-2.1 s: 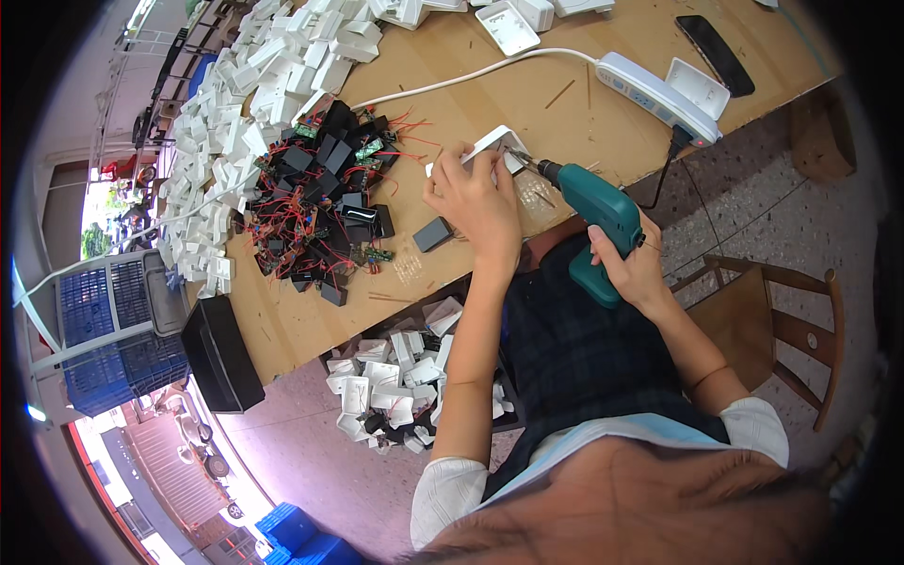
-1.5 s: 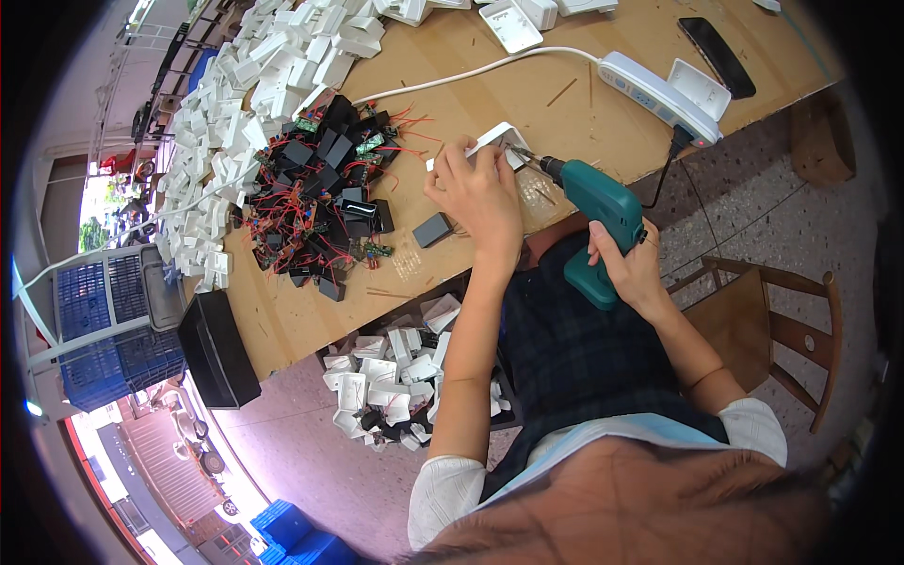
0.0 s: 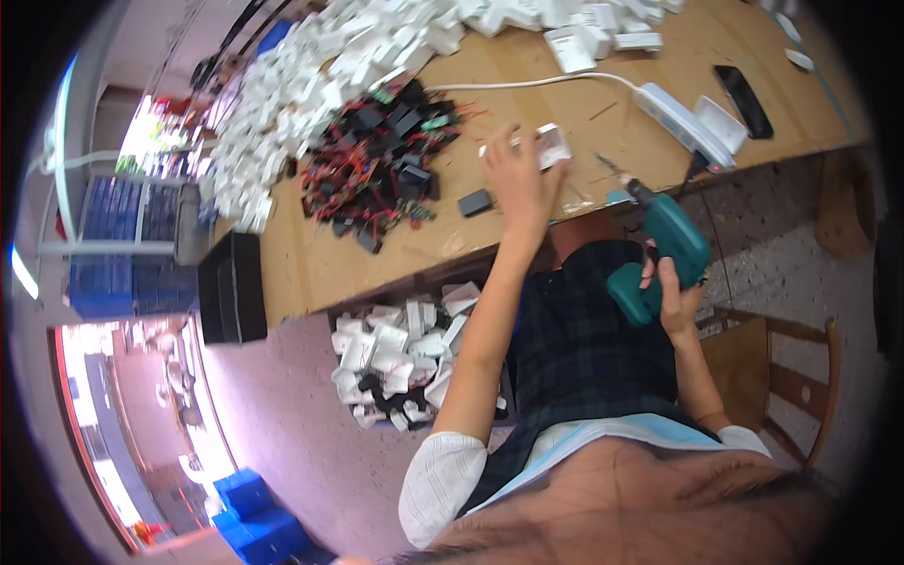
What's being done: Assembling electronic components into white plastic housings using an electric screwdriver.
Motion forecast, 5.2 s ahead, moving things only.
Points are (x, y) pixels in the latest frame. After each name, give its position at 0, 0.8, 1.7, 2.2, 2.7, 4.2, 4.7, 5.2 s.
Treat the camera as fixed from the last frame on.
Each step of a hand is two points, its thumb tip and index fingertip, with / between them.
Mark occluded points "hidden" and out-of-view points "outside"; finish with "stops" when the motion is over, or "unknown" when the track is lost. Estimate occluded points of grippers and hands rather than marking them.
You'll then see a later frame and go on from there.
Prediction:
green soldering gun: (675, 240) (678, 219) (661, 182) (714, 190) (708, 199) (850, 262) (830, 238) (759, 216)
white plastic housing: (541, 147) (275, 269) (266, 269) stops
black capacitor with wired circuit board: (475, 203) (294, 311) (291, 267) stops
heap of black components with red wires: (379, 155) (379, 155) (461, 121) (450, 117) stops
heap of white plastic housings: hidden outside outside outside outside outside outside (565, 1)
left hand: (556, 159)/(535, 132) (284, 275)/(268, 269) (422, 83)/(395, 103) (307, 152)/(307, 154) (396, 178)/(396, 168) outside (527, 21)/(521, 6) (509, 62)/(498, 38)
right hand: (658, 257)/(652, 243) (671, 237)/(656, 221) (650, 200)/(637, 183) (704, 210)/(690, 186) (700, 216)/(682, 195) (843, 274)/(831, 254) (827, 255)/(808, 226) (757, 231)/(725, 206)

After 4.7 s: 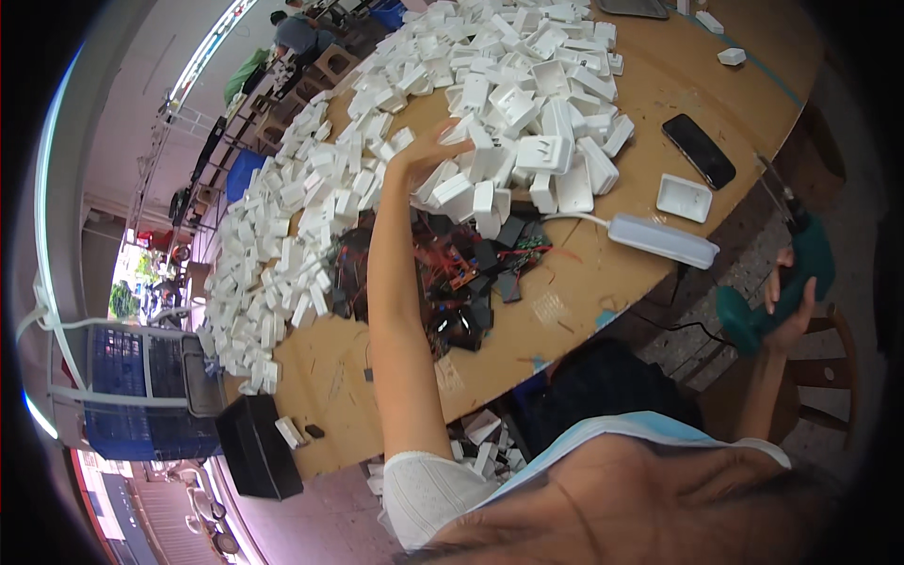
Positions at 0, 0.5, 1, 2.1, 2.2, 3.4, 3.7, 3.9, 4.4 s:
green soldering gun: (809, 257) (737, 289) (694, 310) (760, 254) (764, 265) (725, 298) (727, 298) (724, 299) (697, 331)
white plastic housing: hidden (436, 196) (557, 306) (566, 287) stops
black capacitor with wired circuit board: hidden hidden hidden (461, 340) (460, 341) (525, 320) (523, 330) stops
heap of white plastic housings: (516, 113) (507, 154) stops
left hand: (473, 147)/(462, 126) (468, 207)/(452, 185) (544, 309)/(529, 301) (424, 336)/(412, 330) (419, 336)/(410, 332) (521, 346)/(503, 319) (511, 359)/(514, 343) (521, 359)/(522, 351) (577, 313)/(574, 310)
right hand: (811, 276)/(786, 256) (738, 305)/(704, 292) (683, 325)/(669, 308) (759, 264)/(728, 252) (764, 278)/(734, 266) (727, 315)/(694, 308) (730, 314)/(697, 306) (728, 316)/(695, 308) (685, 352)/(672, 323)

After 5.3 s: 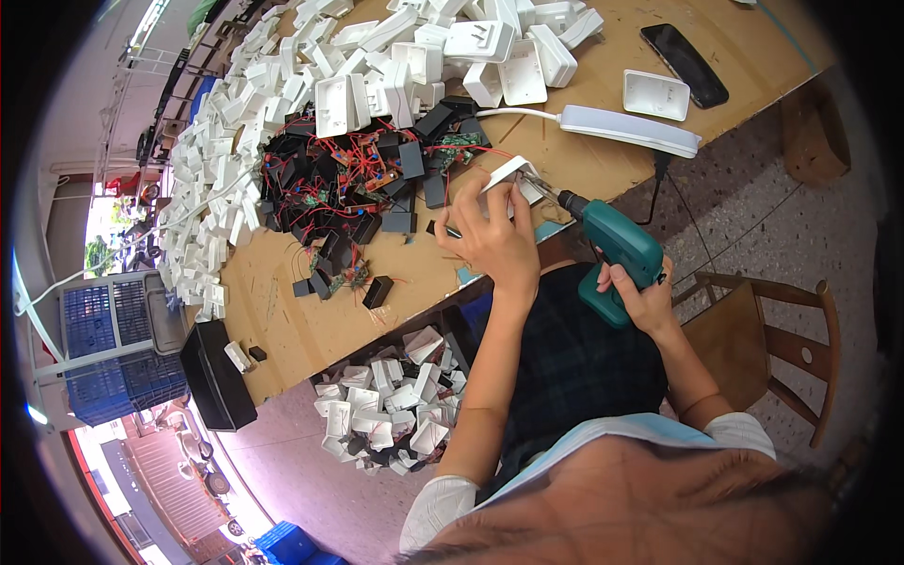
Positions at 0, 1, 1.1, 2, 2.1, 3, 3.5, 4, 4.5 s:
green soldering gun: (621, 242) (621, 240) (621, 240) (654, 271) (653, 271) (631, 261) (618, 240) (618, 234) (623, 229)
right hand: (608, 264)/(604, 248) (607, 261)/(602, 259) (606, 262)/(601, 259) (637, 291)/(621, 263) (636, 290)/(620, 262) (615, 285)/(615, 266) (603, 266)/(603, 245) (608, 259)/(602, 252) (613, 252)/(606, 257)

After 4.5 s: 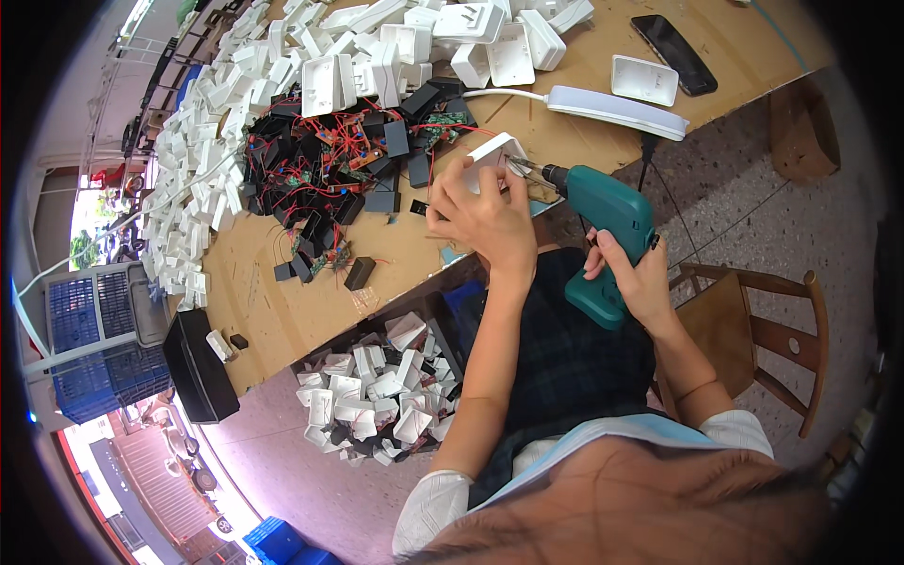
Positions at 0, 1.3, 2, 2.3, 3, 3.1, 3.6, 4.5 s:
green soldering gun: (610, 209) (606, 213) (602, 218) (598, 223) (648, 246) (635, 244) (609, 229) (652, 216)
white plastic housing: (494, 162) (494, 162) (495, 161) (495, 162) (498, 164) (496, 165) (494, 166) (222, 323)
black capacitor with wired circuit board: (421, 208) (421, 208) (421, 208) (421, 208) (421, 208) (421, 208) (421, 208) (299, 336)
left hand: (503, 172)/(498, 178) (504, 170)/(498, 177) (504, 171)/(497, 176) (504, 170)/(497, 176) (502, 169)/(496, 173) (501, 169)/(495, 173) (505, 172)/(495, 172) (230, 315)/(231, 315)
right hand: (599, 231)/(593, 238) (593, 237)/(589, 243) (587, 244)/(582, 250) (587, 244)/(578, 238) (629, 272)/(615, 247) (619, 268)/(607, 247) (597, 251)/(592, 234) (639, 244)/(617, 214)

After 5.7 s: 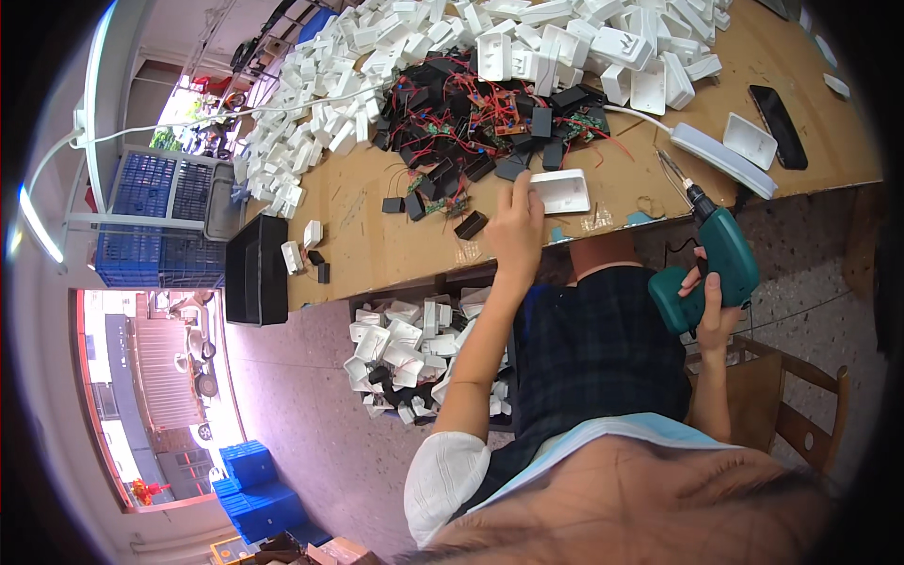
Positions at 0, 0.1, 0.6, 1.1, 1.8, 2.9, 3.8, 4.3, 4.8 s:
green soldering gun: (727, 254) (727, 255) (724, 262) (725, 262) (720, 263) (656, 287) (644, 275) stops
black capacitor with wired circuit board: (470, 225) (470, 225) (481, 208) hidden hidden (495, 249) stops
left hand: (532, 195)/(521, 175) (526, 203)/(516, 183) (458, 213)/(460, 203) (415, 226)/(407, 216) (451, 224)/(445, 224) (560, 200)/(555, 193) (575, 207)/(567, 205) stops
right hand: (713, 272)/(701, 248) (712, 274)/(702, 249) (706, 281)/(696, 256) (708, 280)/(698, 254) (703, 283)/(694, 257) (642, 306)/(637, 283) (629, 289)/(635, 276) stops

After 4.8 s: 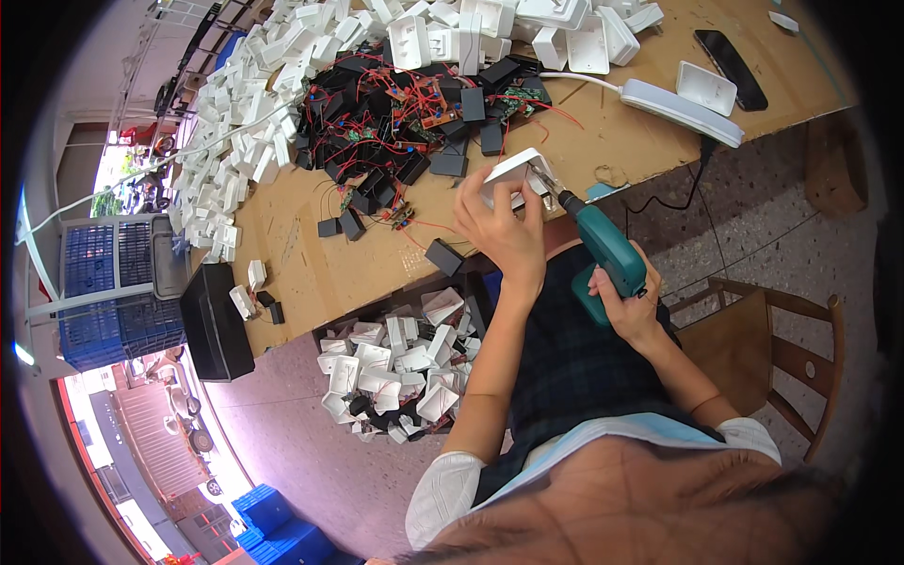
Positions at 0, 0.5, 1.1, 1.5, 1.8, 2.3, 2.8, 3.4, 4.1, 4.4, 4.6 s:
green soldering gun: (610, 247) (608, 248) (642, 277) (654, 282) (658, 276) (655, 277) (637, 266) (617, 251) (613, 244) stops
left hand: (524, 188)/(514, 187) (524, 188)/(516, 186) (524, 186)/(516, 187) (508, 192)/(492, 185) (452, 217)/(445, 203) (495, 209)/(487, 196) (525, 192)/(517, 187) (527, 190)/(517, 188) (530, 185)/(522, 185) stops
right hand: (599, 264)/(603, 255) (596, 266)/(600, 256) (619, 292)/(620, 271) (633, 297)/(631, 278) (635, 292)/(631, 274) (634, 295)/(631, 271) (619, 285)/(621, 259) (607, 270)/(612, 253) (597, 267)/(607, 254) stops

